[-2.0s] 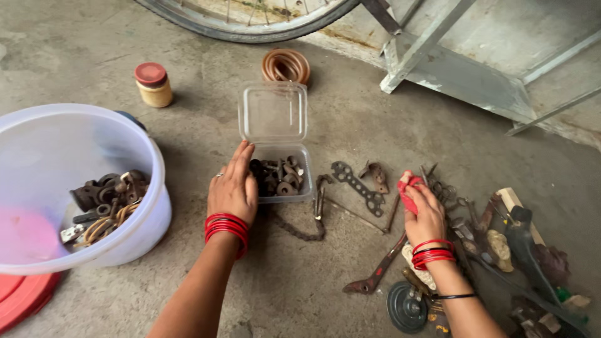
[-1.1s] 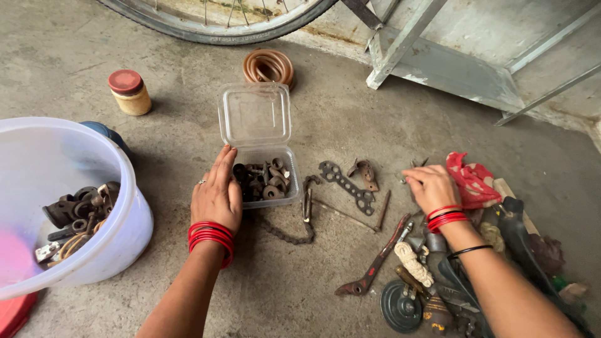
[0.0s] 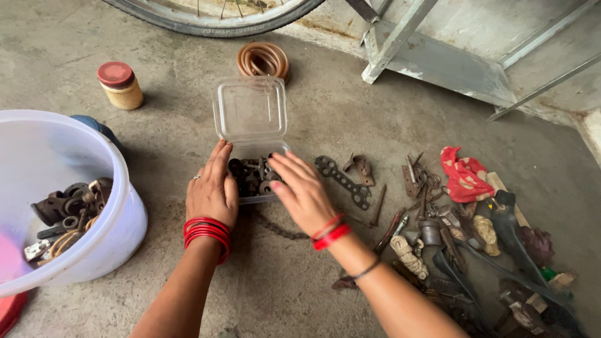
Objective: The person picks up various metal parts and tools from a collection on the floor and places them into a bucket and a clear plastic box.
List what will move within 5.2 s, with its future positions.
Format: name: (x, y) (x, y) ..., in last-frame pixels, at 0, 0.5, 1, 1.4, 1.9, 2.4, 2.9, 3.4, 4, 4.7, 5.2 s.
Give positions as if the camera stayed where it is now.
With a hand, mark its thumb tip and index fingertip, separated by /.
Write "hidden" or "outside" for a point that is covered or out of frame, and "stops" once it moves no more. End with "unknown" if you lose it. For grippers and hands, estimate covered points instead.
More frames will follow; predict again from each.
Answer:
small silver metal pin: (400, 226) (400, 226) (400, 226) (400, 226) (400, 226) (400, 226) (400, 226) (400, 226) (400, 226) (370, 203) (305, 204)
long rusty reddish wrench: (383, 243) (383, 243) (374, 256) (355, 254) stops
small dark metal piece: hidden hidden hidden (386, 210) (323, 184) hidden hidden hidden hidden hidden hidden
right hand: (272, 180)/(269, 159) (411, 217)/(410, 210) (424, 211)/(433, 204) (384, 213)/(388, 201) (322, 194)/(324, 177) (266, 205)/(274, 169) (252, 194)/(272, 160) (244, 195)/(270, 160) (370, 193)/(371, 182) (384, 201)/(374, 192) (350, 191)/(329, 181)

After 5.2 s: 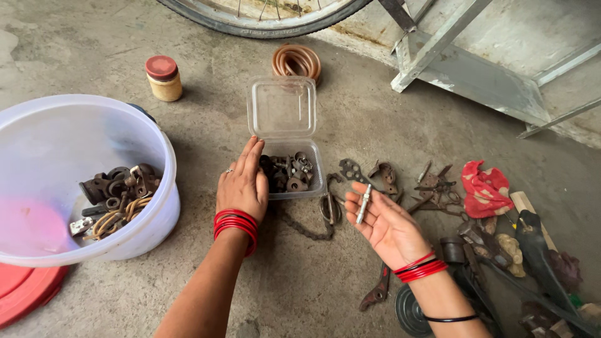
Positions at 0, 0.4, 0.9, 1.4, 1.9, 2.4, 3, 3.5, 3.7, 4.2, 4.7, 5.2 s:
clear plastic box with hinged lid: (290, 168) (290, 168) (290, 168) (292, 170) (291, 168) (289, 173) (282, 190) stops
small silver metal pin: (363, 204) (356, 199) (355, 207) (326, 224) (335, 223) (340, 231) (341, 222) (326, 218) (329, 215) (344, 235) (374, 266) (440, 257)
flat multi-hole spanner: (356, 176) (356, 176) (356, 176) (356, 176) (356, 176) (356, 176) (356, 176) (387, 194) (389, 201) (377, 319) outside hidden
left hand: (258, 174)/(259, 140) (259, 173)/(259, 140) (258, 173)/(259, 140) (264, 168)/(260, 137) (268, 172)/(254, 136) (293, 200)/(271, 173) (332, 232)/(329, 221) (317, 224)/(318, 217) (319, 220)/(322, 213) (330, 235)/(335, 228) (347, 250)/(351, 241) (389, 218)/(390, 206)
right hand: (378, 197)/(357, 186) (366, 195)/(352, 178) (357, 193)/(342, 202) (327, 228)/(315, 224) (334, 228)/(324, 219) (340, 224)/(335, 216) (335, 225)/(331, 219) (363, 201)/(369, 187) (359, 208)/(370, 196) (356, 253)/(358, 238) (360, 287)/(367, 284) (457, 265)/(434, 265)

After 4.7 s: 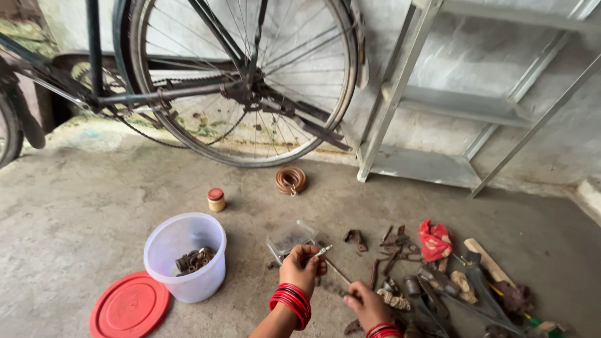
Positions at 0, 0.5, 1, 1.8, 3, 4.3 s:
small silver metal pin: (322, 252) (329, 224) (333, 215) (333, 248) hidden hidden
flat multi-hole spanner: (344, 294) (355, 247) (358, 240) (350, 261) (353, 270) (349, 275)
left hand: (316, 255)/(318, 250) (324, 225)/(325, 221) (335, 212)/(336, 209) (334, 246)/(325, 251) (320, 246)/(321, 259) (329, 254)/(320, 266)
right hand: (344, 295)/(349, 294) (359, 242)/(350, 245) (360, 236)/(354, 244) (353, 262)/(340, 267) (360, 278)/(350, 270) (353, 281)/(350, 268)

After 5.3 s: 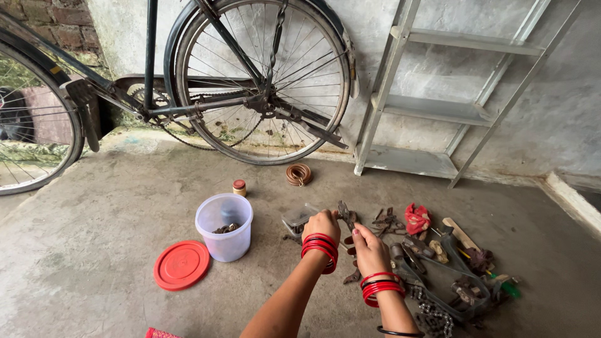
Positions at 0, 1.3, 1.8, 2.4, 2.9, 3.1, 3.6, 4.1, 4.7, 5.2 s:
left hand: (335, 211)/(330, 221) (336, 212)/(330, 219) (336, 225)/(335, 222) (334, 224)/(339, 222) (334, 222)/(335, 226) (335, 220)/(336, 226) (336, 219)/(337, 228) (335, 221)/(336, 226) (327, 219)/(330, 217) (323, 225)/(329, 217)

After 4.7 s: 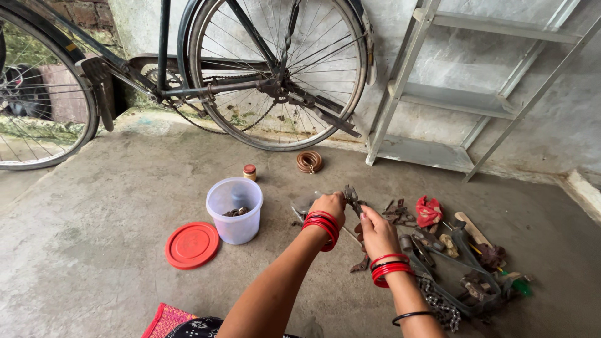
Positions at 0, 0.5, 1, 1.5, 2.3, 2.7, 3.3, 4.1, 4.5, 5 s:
flat multi-hole spanner: (355, 204) (360, 213) (356, 210) (351, 219) (351, 222) (351, 220) stops
left hand: (337, 207)/(340, 206) (332, 213)/(339, 205) (330, 187)/(325, 188) (333, 196)/(334, 194) (332, 201)/(336, 199) (332, 200)/(334, 197) (329, 210)/(325, 201) (324, 209)/(326, 201) (325, 212)/(327, 202) (328, 212)/(326, 203)
right hand: (363, 215)/(359, 206) (363, 213)/(356, 214) (359, 212)/(354, 213) (354, 216)/(349, 213) (356, 218)/(349, 217) (354, 218)/(347, 213) (352, 217)/(347, 210) (353, 223)/(346, 218) (352, 224)/(345, 219) (351, 222)/(347, 214)

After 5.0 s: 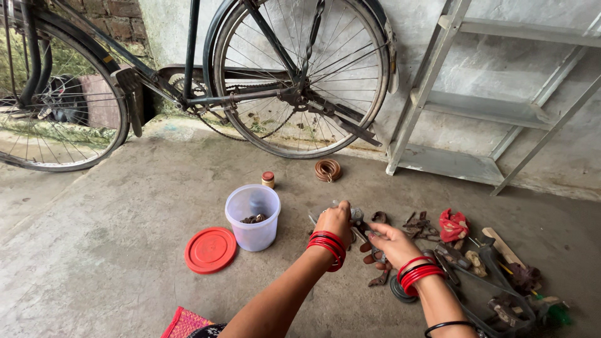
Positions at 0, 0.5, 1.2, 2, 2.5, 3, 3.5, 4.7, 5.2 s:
flat multi-hole spanner: (367, 232) (364, 231) (366, 222) (364, 220) (362, 211) (362, 210) (359, 211) (366, 215) (360, 211)
left hand: (347, 224)/(344, 215) (342, 223)/(340, 211) (345, 219)/(341, 215) (353, 215)/(352, 222) (348, 217)/(343, 205) (348, 216)/(344, 209) (347, 209)/(343, 205) (360, 204)/(355, 210) (353, 215)/(347, 202)
right hand: (371, 236)/(366, 226) (369, 237)/(364, 226) (369, 231)/(365, 221) (372, 248)/(373, 222) (363, 228)/(365, 212) (367, 229)/(367, 211) (365, 229)/(367, 215) (372, 227)/(365, 238) (366, 219)/(359, 235)

